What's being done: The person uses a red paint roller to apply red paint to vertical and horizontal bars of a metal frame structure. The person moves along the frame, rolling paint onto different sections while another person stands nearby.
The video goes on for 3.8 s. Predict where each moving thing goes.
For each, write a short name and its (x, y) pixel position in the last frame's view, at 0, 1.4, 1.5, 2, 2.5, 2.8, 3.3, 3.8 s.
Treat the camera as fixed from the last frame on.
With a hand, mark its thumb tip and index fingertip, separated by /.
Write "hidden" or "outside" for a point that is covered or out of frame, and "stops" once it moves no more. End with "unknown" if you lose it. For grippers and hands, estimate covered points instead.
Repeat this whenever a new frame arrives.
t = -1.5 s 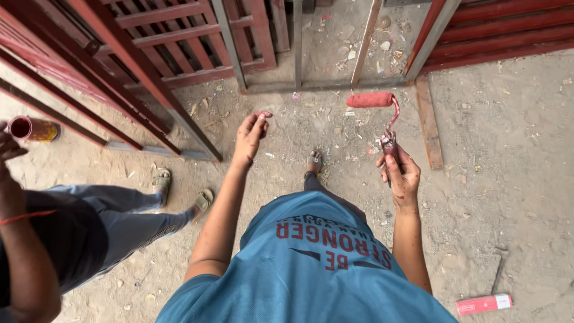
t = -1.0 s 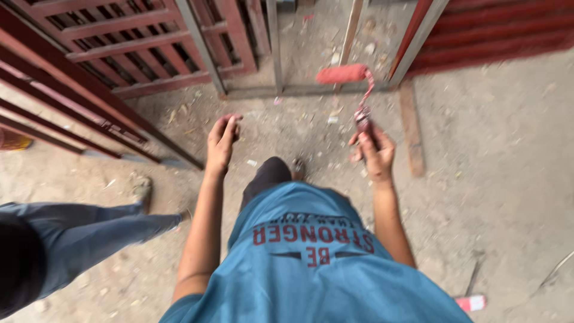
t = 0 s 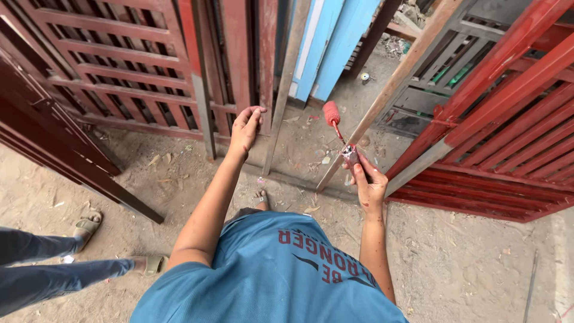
red paint roller: (345, 145) (200, 72) (188, 74) (197, 17) outside outside outside (208, 22)
left hand: (259, 110)/(265, 111) (147, 118)/(151, 115) (129, 119)/(134, 116) (61, 165)/(68, 158) (58, 96)/(66, 90) (72, 58)/(78, 55) (82, 73)/(84, 68) (83, 82)/(79, 75)
right hand: (356, 164)/(357, 150) (213, 86)/(213, 76) (203, 88)/(203, 78) (202, 30)/(209, 21) outside outside outside (217, 31)/(217, 21)

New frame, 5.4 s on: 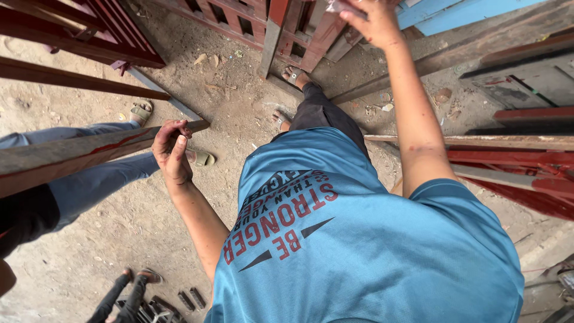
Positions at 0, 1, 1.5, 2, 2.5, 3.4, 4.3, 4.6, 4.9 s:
red paint roller: (339, 5) (370, 42) (433, 201) (463, 284) (436, 305) (460, 258) (437, 245) (459, 187) outside
left hand: (186, 138)/(181, 124) (203, 145)/(204, 133) (248, 160)/(253, 149) (356, 131)/(359, 122) (426, 161)/(428, 156) (486, 97)/(497, 63) (438, 123)/(447, 88) (455, 81)/(478, 45) (526, 52)/outside
right hand: (343, 15)/outside (374, 70)/(376, 43) (406, 211)/(418, 201) (440, 282)/(447, 277) (417, 301)/(426, 299) (442, 269)/(443, 252) (418, 253)/(423, 245) (441, 204)/(455, 192) outside

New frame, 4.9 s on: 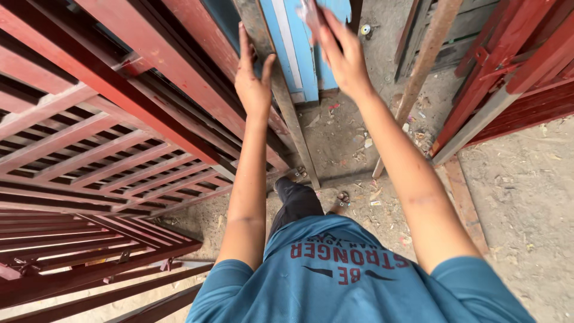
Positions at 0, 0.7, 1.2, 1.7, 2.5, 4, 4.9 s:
red paint roller: (307, 9) (292, 36) (298, 81) hidden hidden (319, 105) (326, 135)
left hand: (273, 56)/(240, 29) (267, 60)/(244, 30) (266, 162)/(263, 156) (260, 186)/(256, 181) (270, 140)/(265, 122) (268, 130)/(269, 130) (267, 134)/(267, 136)
right hand: (323, 31)/(318, 7) (310, 52)/(301, 38) (315, 94)/(306, 82) (310, 67)/(314, 80) (316, 91)/(313, 102) (339, 103)/(330, 94) (342, 129)/(333, 122)

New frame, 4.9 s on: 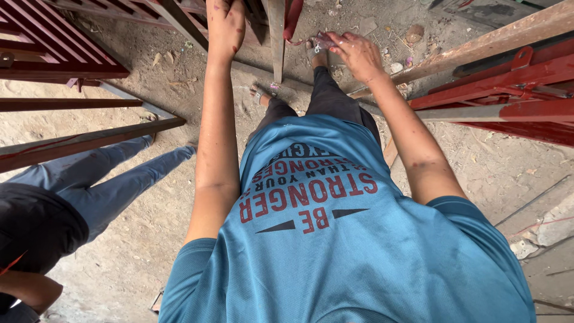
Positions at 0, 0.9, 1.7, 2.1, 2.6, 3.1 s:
red paint roller: (312, 43) outside outside outside outside outside
left hand: outside/(235, 1) outside (230, 13)/outside (249, 40)/(242, 9) (256, 53)/(240, 17) (208, 5)/outside
right hand: (332, 48)/(329, 31) (382, 28)/outside (356, 50)/(358, 12) (325, 4)/outside outside outside

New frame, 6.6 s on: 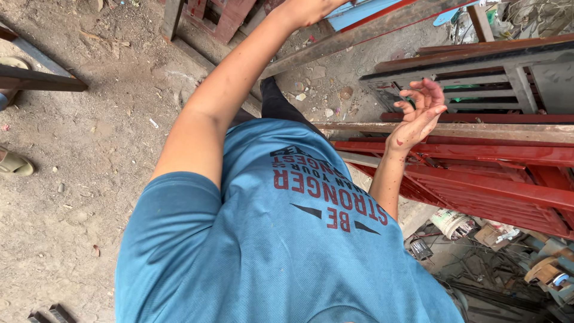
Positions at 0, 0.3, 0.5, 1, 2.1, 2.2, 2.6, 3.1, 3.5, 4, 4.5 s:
red paint roller: hidden hidden (305, 40) (305, 34) (464, 5) outside outside outside outside (361, 44) (373, 38)
right hand: (444, 109)/(428, 83) (439, 115)/(423, 90) (437, 109)/(419, 86) (439, 108)/(418, 85) (418, 30)/(431, 9) (442, 21)/outside outside outside (451, 16)/outside (338, 68)/(341, 53) (356, 56)/(361, 37)

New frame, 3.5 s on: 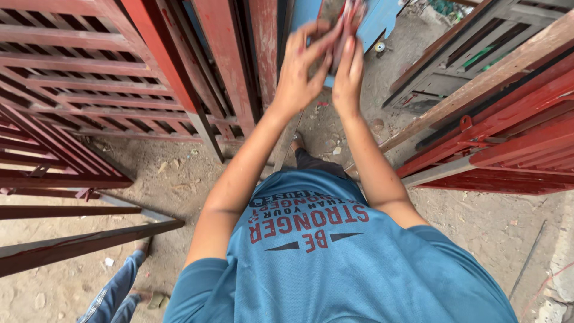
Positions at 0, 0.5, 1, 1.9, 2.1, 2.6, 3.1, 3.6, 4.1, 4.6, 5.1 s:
red paint roller: (353, 11) (321, 98) (320, 91) (304, 144) (300, 150) (309, 134) (300, 101) (288, 57) (215, 83) (230, 93) (252, 110)
left hand: (329, 59)/(335, 29) (306, 123)/(308, 109) (313, 121)/(310, 98) (300, 167)/(298, 156) (299, 172)/(295, 165) (304, 159)/(298, 141) (280, 137)/(282, 128) (229, 134)/(224, 117) (205, 152)/(198, 127) (216, 151)/(215, 131) (222, 158)/(224, 140)
right hand: (350, 47)/(346, 24) (318, 122)/(318, 110) (320, 108)/(318, 93) (300, 155)/(297, 147) (298, 160)/(295, 154) (307, 144)/(310, 131) (360, 76)/(355, 68) (295, 84)/(278, 80) (226, 107)/(218, 91) (228, 129)/(232, 99) (240, 143)/(252, 103)

